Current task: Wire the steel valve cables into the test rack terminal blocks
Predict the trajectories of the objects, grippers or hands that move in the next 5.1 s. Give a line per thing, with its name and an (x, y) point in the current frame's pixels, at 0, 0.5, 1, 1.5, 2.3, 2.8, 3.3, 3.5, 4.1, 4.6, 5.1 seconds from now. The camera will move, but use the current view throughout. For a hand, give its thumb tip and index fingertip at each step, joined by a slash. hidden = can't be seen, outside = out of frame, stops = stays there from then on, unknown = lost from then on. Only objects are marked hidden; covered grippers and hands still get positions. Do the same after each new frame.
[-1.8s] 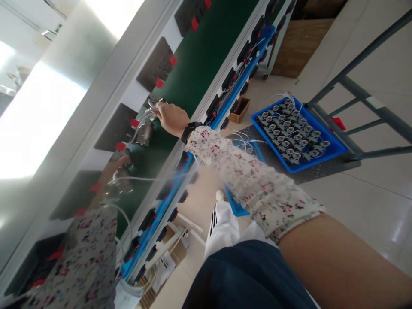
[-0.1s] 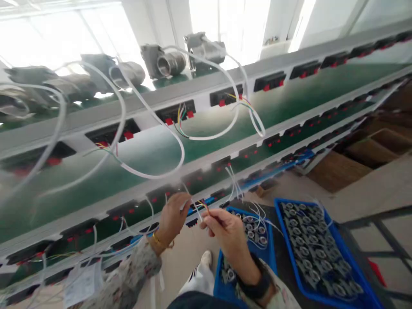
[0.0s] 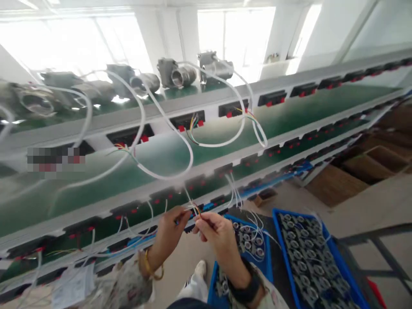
white valve cable with colored wire ends: (194, 209) (183, 213) (175, 215) (172, 216) (168, 216) (177, 208) (180, 205) (181, 206) (179, 205) (184, 216) (184, 216)
white valve cable with colored wire ends: (232, 196) (232, 196) (232, 196) (232, 196) (232, 196) (232, 196) (232, 196) (232, 196) (232, 196) (223, 195) (208, 207)
left hand: (188, 207)/(190, 209) (164, 220)/(165, 215) (160, 221)/(160, 226) (159, 220)/(161, 222) (153, 221)/(156, 225) (165, 201)/(162, 192) (167, 197)/(165, 189) (164, 199)/(164, 190) (161, 198)/(165, 190) (158, 221)/(159, 216) (139, 256)/(140, 247)
right hand: (199, 220)/(195, 224) (175, 234)/(176, 240) (168, 223)/(171, 228) (162, 223)/(168, 226) (155, 226)/(161, 228) (170, 203)/(172, 208) (169, 201)/(169, 207) (165, 202)/(164, 205) (160, 199)/(160, 206) (213, 197)/(212, 197) (201, 204)/(202, 192)

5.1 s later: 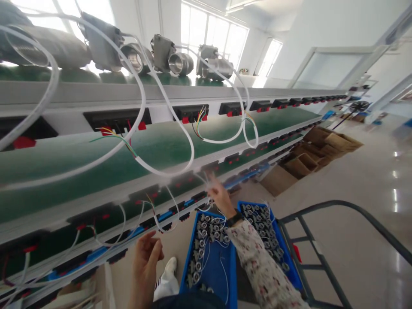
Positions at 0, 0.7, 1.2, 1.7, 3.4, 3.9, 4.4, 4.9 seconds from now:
white valve cable with colored wire ends: (207, 196) (211, 193) (226, 183) (224, 180) (220, 176) (219, 174) (222, 176) (222, 179)
left hand: (163, 241)/(157, 235) (220, 189)/(224, 189) (232, 190)/(226, 178) (226, 180)/(227, 183) (214, 170)/(207, 170) unknown
right hand: (209, 190)/(208, 180) (229, 187)/(226, 184) (231, 186)/(229, 190) (231, 184)/(232, 187) (220, 174)/(221, 176) (220, 170)/(220, 175) (221, 170)/(222, 175) (222, 176)/(222, 181)

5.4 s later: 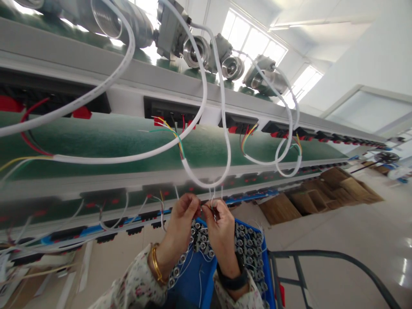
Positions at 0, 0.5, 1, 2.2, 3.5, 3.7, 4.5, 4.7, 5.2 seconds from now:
white valve cable with colored wire ends: (206, 205) (211, 200) (205, 197) (236, 188) stops
white valve cable with colored wire ends: (219, 197) (219, 197) (219, 197) (219, 197) (280, 223) (269, 218) (264, 213) (265, 214) (255, 209)
left hand: (201, 199)/(199, 205) (200, 195)/(197, 198) (199, 188)/(191, 183) (196, 200)/(192, 194) (253, 222)/(250, 221) (255, 206)/(250, 206) (256, 216)/(246, 216) (254, 212)/(249, 219) (250, 208)/(245, 207)
right hand: (204, 205)/(204, 211) (212, 201)/(211, 202) (204, 193)/(202, 198) (234, 202)/(226, 203) (262, 212)/(248, 220) (251, 217)/(240, 227) (252, 219)/(247, 219) (254, 217)/(249, 220) (248, 209)/(243, 211)

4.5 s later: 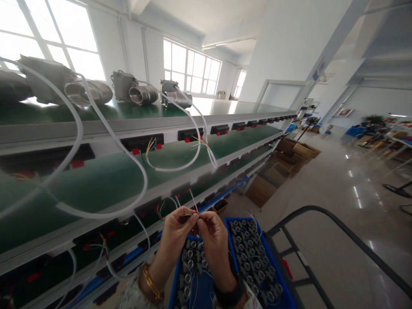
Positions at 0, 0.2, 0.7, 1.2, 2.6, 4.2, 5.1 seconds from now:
white valve cable with colored wire ends: (195, 211) (196, 211) (196, 211) (193, 211) (188, 198) (189, 200) (195, 198)
left hand: (200, 215)/(196, 218) (198, 211)/(199, 219) (199, 209)/(198, 210) (194, 205)/(192, 213) (190, 191)/(185, 186) (187, 193)/(185, 191) (182, 194)/(180, 187)
right hand: (199, 219)/(199, 221) (201, 216)/(200, 220) (201, 210)/(200, 213) (196, 207)/(197, 213) (194, 194)/(193, 195) (189, 196)/(187, 197) (195, 195)/(195, 192)

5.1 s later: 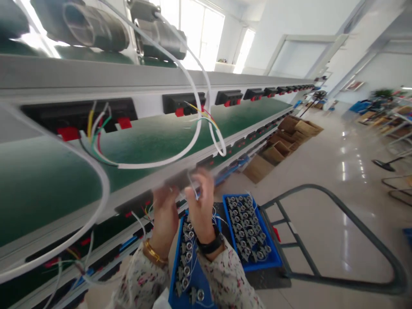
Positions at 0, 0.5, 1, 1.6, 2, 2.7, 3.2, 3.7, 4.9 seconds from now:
white valve cable with colored wire ends: (193, 189) (180, 196) stops
white valve cable with colored wire ends: hidden (192, 191) (213, 196) (220, 204) (225, 201) (218, 189) (213, 173) (213, 172) (216, 180)
left hand: (178, 186)/(174, 176) (178, 254)/(169, 238) unknown
right hand: (193, 186)/(193, 182) (203, 194)/(198, 197) (235, 190)/(231, 190) (222, 207)/(217, 220) (222, 203)/(222, 193) (223, 178)/(220, 184) (219, 167)/(217, 171) (217, 167)/(215, 169) (225, 182)/(232, 172)

